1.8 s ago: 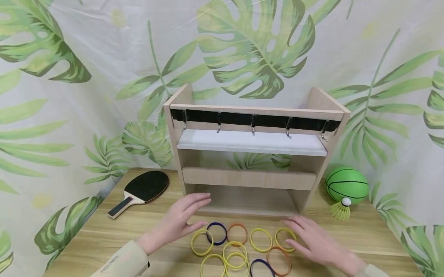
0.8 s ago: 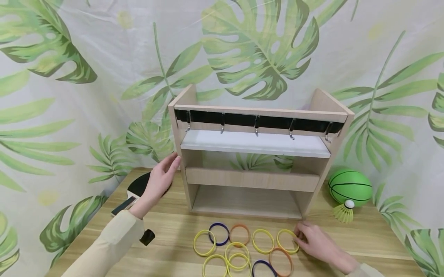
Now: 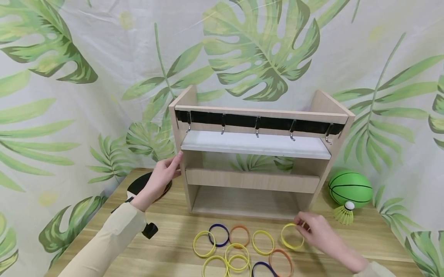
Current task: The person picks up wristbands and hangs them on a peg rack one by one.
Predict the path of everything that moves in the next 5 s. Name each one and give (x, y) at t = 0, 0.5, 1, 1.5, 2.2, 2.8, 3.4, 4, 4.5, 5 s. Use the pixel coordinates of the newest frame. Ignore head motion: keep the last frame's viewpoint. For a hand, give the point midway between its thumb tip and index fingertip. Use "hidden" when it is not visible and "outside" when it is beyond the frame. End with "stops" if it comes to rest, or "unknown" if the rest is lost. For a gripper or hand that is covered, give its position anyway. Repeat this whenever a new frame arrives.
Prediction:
yellow wristband: (292, 236) (280, 215) (244, 166) (202, 144) (192, 141) stops
orange wristband: (281, 263) (281, 263) (281, 263) (281, 263) (281, 263) (281, 263) (281, 263) (282, 263) (277, 231) (245, 165)
right hand: (286, 224) (274, 204) (237, 156) (196, 130) (187, 130) (234, 175) (270, 242) (274, 247) (265, 217) (239, 152)

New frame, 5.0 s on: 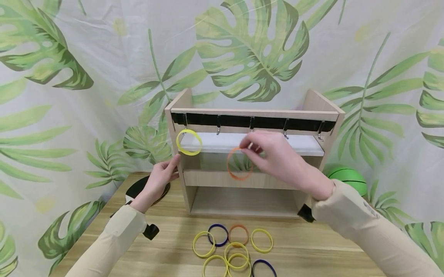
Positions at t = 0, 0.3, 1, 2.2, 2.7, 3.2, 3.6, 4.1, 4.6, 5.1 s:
orange wristband: (240, 164) (224, 142) (215, 144) (220, 144) stops
yellow wristband: (262, 241) (262, 241) (262, 241) (262, 240) (263, 240) (261, 203) (259, 158) (253, 144) stops
right hand: (234, 152) (219, 130) (216, 134) (258, 232) (259, 227) (255, 192) (256, 146) (249, 133) (252, 138) (253, 220)

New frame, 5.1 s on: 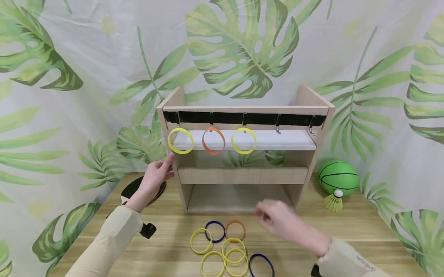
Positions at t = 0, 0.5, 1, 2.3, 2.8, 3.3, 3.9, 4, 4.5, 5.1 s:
dark blue wristband: (262, 266) (261, 266) (262, 264) (280, 151) (279, 144) stops
right hand: (248, 215) (250, 252) (251, 250) (278, 139) (275, 135) (272, 155) (238, 236) (236, 239) (234, 241) (231, 242)

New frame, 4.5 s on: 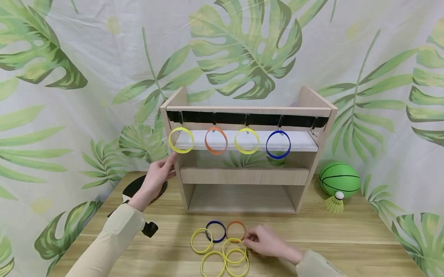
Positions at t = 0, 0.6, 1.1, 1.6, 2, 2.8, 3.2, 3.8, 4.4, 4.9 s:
yellow wristband: (234, 251) (234, 251) (253, 224) (298, 167) (313, 144) stops
right hand: (234, 241) (232, 242) (251, 214) (300, 162) (315, 139) (320, 143) (289, 182) (238, 251) (235, 251) (232, 239)

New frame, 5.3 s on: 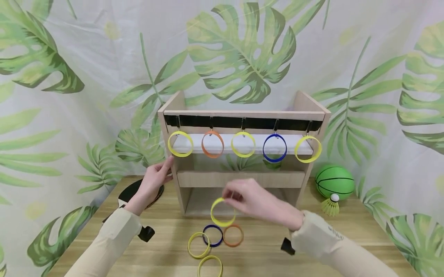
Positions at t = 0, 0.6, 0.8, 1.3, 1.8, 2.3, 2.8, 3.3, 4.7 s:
yellow wristband: (223, 212) (183, 150) (180, 145) stops
orange wristband: (233, 235) (233, 235) (233, 235) (233, 235) (233, 235) (233, 235) (233, 235) (237, 230) (211, 145)
right hand: (216, 200) (178, 137) (173, 133) (174, 134) (194, 168) (228, 216) (230, 226) (230, 214) (206, 134)

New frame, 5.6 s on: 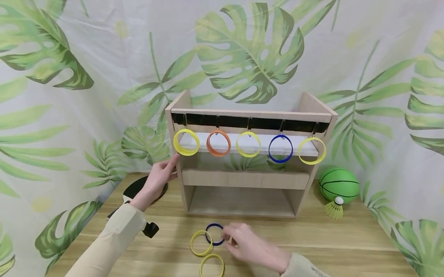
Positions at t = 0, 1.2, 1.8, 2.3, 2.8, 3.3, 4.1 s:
yellow wristband: (212, 266) (224, 257) (243, 185) (249, 142) (248, 145) stops
right hand: (215, 239) (219, 239) (238, 173) (248, 131) (246, 136) (229, 185) (215, 227)

